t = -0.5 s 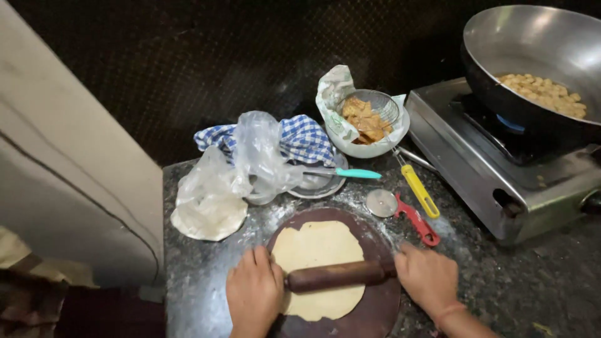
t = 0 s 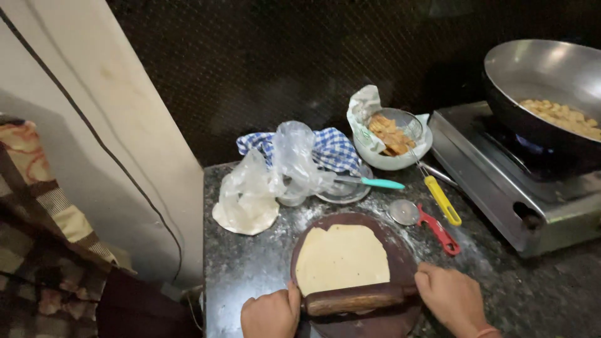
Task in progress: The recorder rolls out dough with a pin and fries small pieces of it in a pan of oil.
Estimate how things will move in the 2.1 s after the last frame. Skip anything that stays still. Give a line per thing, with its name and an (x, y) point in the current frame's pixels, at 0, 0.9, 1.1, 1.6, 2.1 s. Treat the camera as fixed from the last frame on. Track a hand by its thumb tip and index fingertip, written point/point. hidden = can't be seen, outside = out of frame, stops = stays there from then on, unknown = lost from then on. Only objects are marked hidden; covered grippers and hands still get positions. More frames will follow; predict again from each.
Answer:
dark wooden rolling pin: (355, 300) (329, 235) (329, 255) (332, 300) (353, 277)
left hand: (293, 282)/(284, 299) (281, 203)/(275, 214) (277, 232)/(269, 239) (275, 290)/(268, 303) (300, 253)/(286, 255)
right hand: (419, 271)/(422, 276) (374, 203)/(377, 198) (374, 231)/(378, 226) (386, 276)/(390, 273) (403, 247)/(406, 242)

